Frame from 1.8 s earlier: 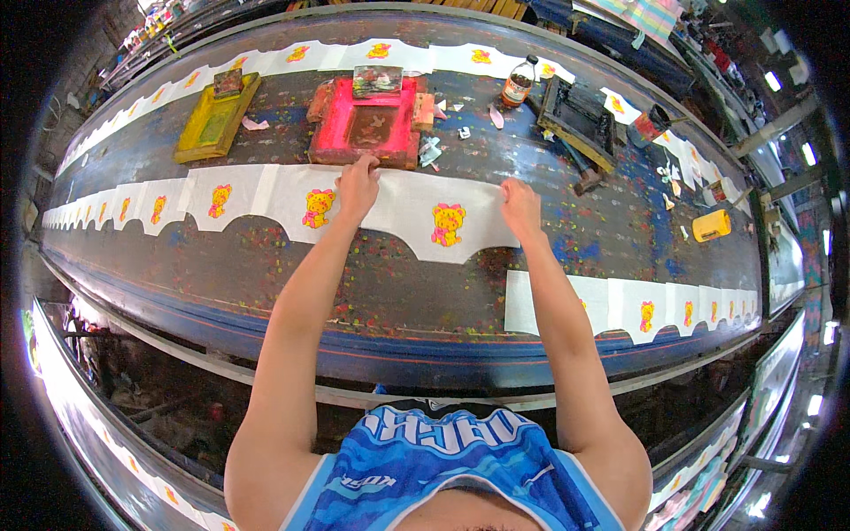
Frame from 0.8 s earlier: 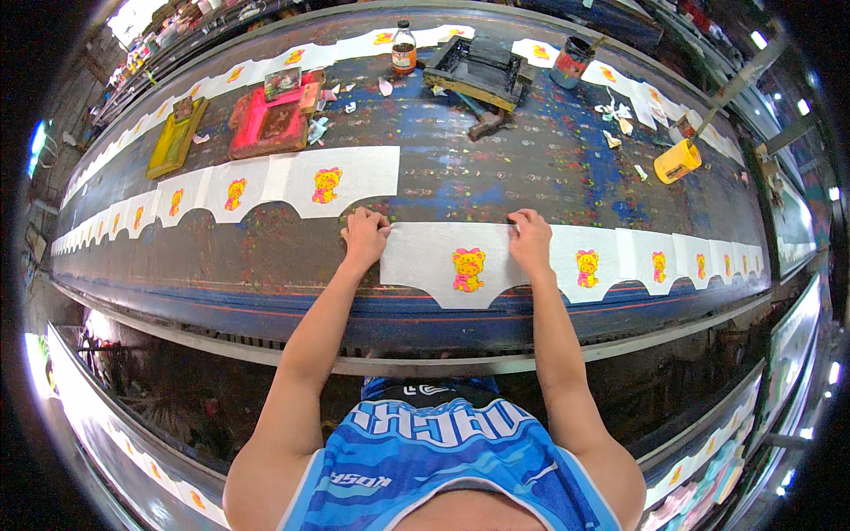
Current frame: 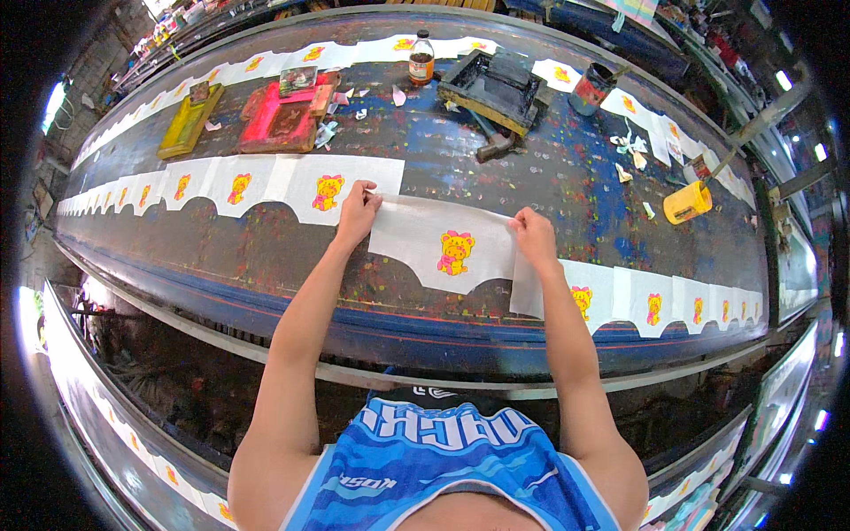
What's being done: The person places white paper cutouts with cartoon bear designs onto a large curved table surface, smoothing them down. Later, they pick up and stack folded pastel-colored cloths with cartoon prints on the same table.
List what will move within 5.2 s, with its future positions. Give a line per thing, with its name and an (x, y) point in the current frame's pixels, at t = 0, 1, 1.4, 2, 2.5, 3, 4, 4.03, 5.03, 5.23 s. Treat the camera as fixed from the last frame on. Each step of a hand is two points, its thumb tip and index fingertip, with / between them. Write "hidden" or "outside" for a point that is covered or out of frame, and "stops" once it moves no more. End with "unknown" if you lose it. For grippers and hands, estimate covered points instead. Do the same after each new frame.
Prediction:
white cutout with yellow bear print: (456, 251) (459, 207) stops
white cutout with yellow bear print: (580, 303) (580, 303) (579, 305) (584, 287) (575, 222) stops
white cutout with yellow bear print: (653, 308) (653, 308) (653, 308) (653, 308) (653, 308) (653, 308) (651, 308) (651, 308) (649, 258) (647, 239)
left hand: (378, 198)/(373, 188) (480, 245)/(476, 238) (501, 260)/(497, 250) (502, 239)/(497, 235) (499, 174)/(491, 163) (553, 239)/(549, 228) (596, 280)/(599, 280) (596, 281)/(598, 280) (593, 209)/(589, 200) (591, 193)/(585, 184)
right hand: (516, 223)/(519, 222) (584, 249)/(585, 243) (590, 272)/(592, 258) (600, 255)/(601, 253) (605, 195)/(605, 187) (641, 253)/(643, 246) (651, 281)/(654, 277) (651, 281)/(655, 278) (663, 239)/(664, 237) (663, 222)/(665, 220)

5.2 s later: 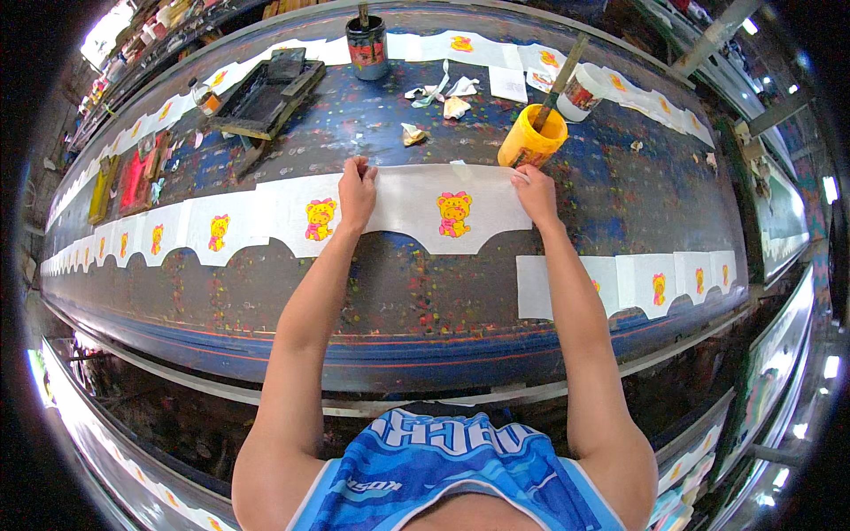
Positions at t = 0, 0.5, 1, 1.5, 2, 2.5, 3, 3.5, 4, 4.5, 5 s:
white cutout with yellow bear print: (595, 289) (595, 289) (595, 289) (595, 289) (584, 272) (570, 220) stops
yellow paint jar with stick: (531, 139) (529, 139) (521, 111) (519, 111) (519, 111) (519, 111) (521, 104) (534, 130) (543, 162) (522, 117) (520, 121)
left hand: (374, 170)/(364, 162) (430, 224)/(421, 208) (467, 251)/(461, 239) (497, 264)/(498, 257) (494, 237)/(498, 230) (491, 167)/(475, 147) (530, 131)/(483, 103) (525, 156)/(488, 116) (524, 181)/(495, 134) (524, 144)/(478, 109) (506, 163)/(481, 127)
right hand: (511, 180)/(520, 176) (511, 167)/(540, 153) (512, 148)/(529, 131) (588, 249)/(587, 232) (598, 243)/(600, 237) (585, 180)/(589, 173) (582, 195)/(585, 184) (578, 196)/(580, 184) (571, 202)/(574, 189) (578, 207)/(582, 195) (584, 229)/(587, 215)

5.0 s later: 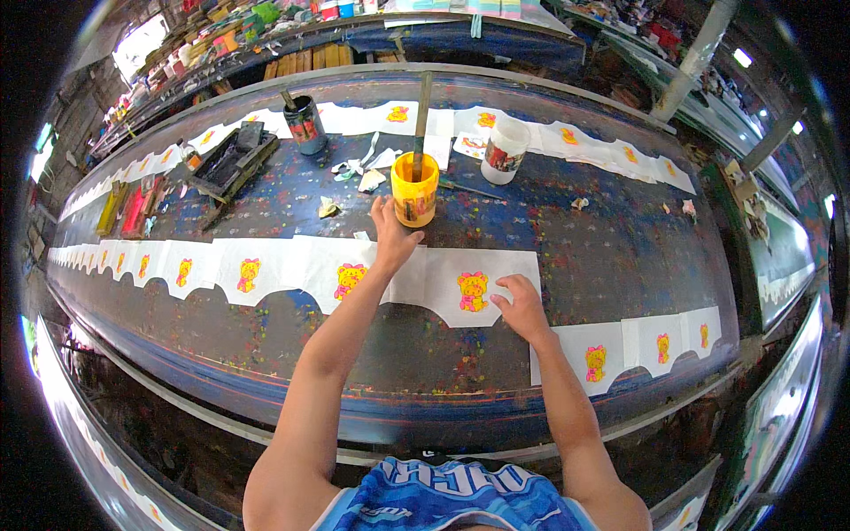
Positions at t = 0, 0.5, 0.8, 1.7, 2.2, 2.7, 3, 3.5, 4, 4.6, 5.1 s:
left hand: (419, 232)/(389, 198) (394, 266)/(399, 231) (384, 267)/(386, 228) (415, 274)/(426, 257) (511, 328)/(506, 314) (508, 329)/(505, 315) (456, 273)/(434, 240) (421, 244)/(398, 211) (410, 243)/(390, 207) (510, 334)/(508, 322) (522, 348)/(517, 346)
right hand: (494, 299)/(499, 284) (477, 326)/(481, 308) (460, 334)/(463, 316) (525, 345)/(528, 330) (610, 340)/(611, 330) (597, 327)/(598, 317) (599, 316)/(599, 304) (574, 301)/(572, 289) (574, 305)/(571, 292) (608, 322)/(608, 308) (604, 335)/(606, 317)

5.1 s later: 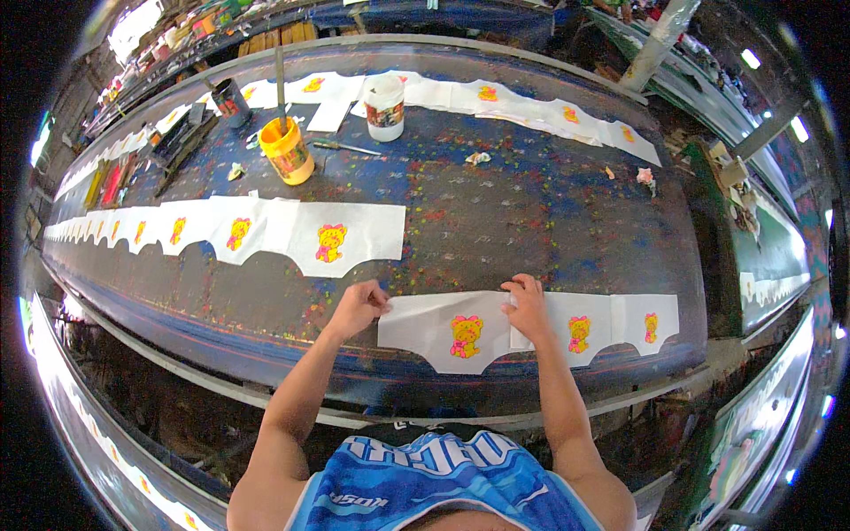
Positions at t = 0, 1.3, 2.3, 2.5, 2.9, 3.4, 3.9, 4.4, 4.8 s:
white cutout with yellow bear print: (465, 335) (463, 318) (453, 244) stops
yellow paint jar with stick: (286, 151) (286, 151) (286, 151) (286, 151) (286, 151) (286, 151) (283, 148) (427, 131) (444, 124)
left hand: (388, 308)/(381, 305) (364, 269)/(358, 257) (388, 276)/(391, 261) (389, 294)/(391, 279) (325, 222)/(313, 207) (308, 182)/(272, 176) (319, 157)/(284, 148) (443, 155)/(403, 122) (450, 159)/(409, 127)
right hand: (504, 308)/(505, 288) (529, 276)/(534, 272) (521, 274)/(529, 265) (522, 298)/(530, 291) (504, 305)/(511, 298) (460, 289)/(465, 280) (454, 275)/(458, 266) (465, 284)/(470, 275) (499, 303)/(503, 295)

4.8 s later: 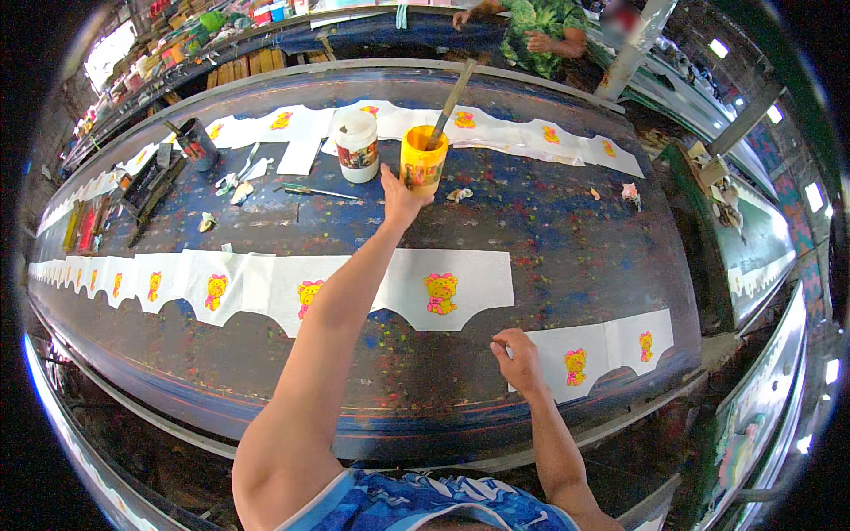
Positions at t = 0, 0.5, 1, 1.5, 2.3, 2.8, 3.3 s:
white cutout with yellow bear print: (575, 366) (575, 366) (575, 366) (571, 365) (575, 358) (550, 293) (551, 287)
left hand: (430, 197)/(384, 164) (396, 330)/(390, 311) (444, 351)/(440, 340) (489, 333)/(490, 327) (485, 331)/(488, 322) (463, 254)/(459, 243) (478, 290)/(478, 277)
right hand: (493, 347)/(497, 339) (496, 365)/(500, 356) (536, 354)/(539, 345) (586, 329)/(587, 322) (586, 319)/(588, 316) (574, 256)/(575, 253) (589, 276)/(594, 268)

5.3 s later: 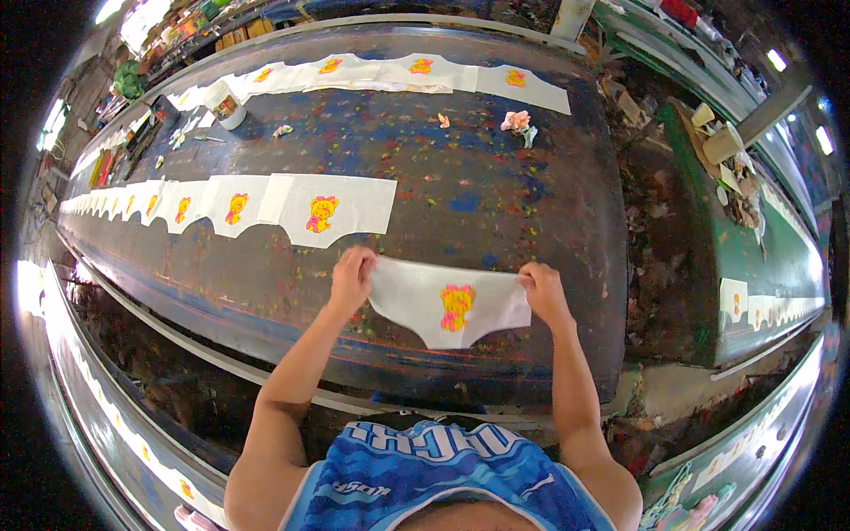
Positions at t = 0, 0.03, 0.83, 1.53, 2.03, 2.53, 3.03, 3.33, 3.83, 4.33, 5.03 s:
white cutout with yellow bear print: (456, 307) (455, 297) (453, 227) stops
left hand: (368, 265)/(370, 264) (369, 254)/(370, 253) (377, 228)/(377, 221) (374, 341)/(369, 341) (369, 382)/(363, 387) (381, 422)/(376, 428) (380, 411)/(374, 417) (397, 411)/(392, 419) (464, 400)/(462, 407) (500, 453)/(499, 461) outside
right hand: (520, 278)/(523, 273) (520, 270)/(523, 267) (543, 252)/(549, 241) (495, 321)/(501, 312) (455, 326)/(454, 318) (430, 362)/(427, 356) (432, 358)/(432, 357) (432, 356)/(432, 353) (488, 368)/(483, 363) (490, 441)/(483, 439) outside

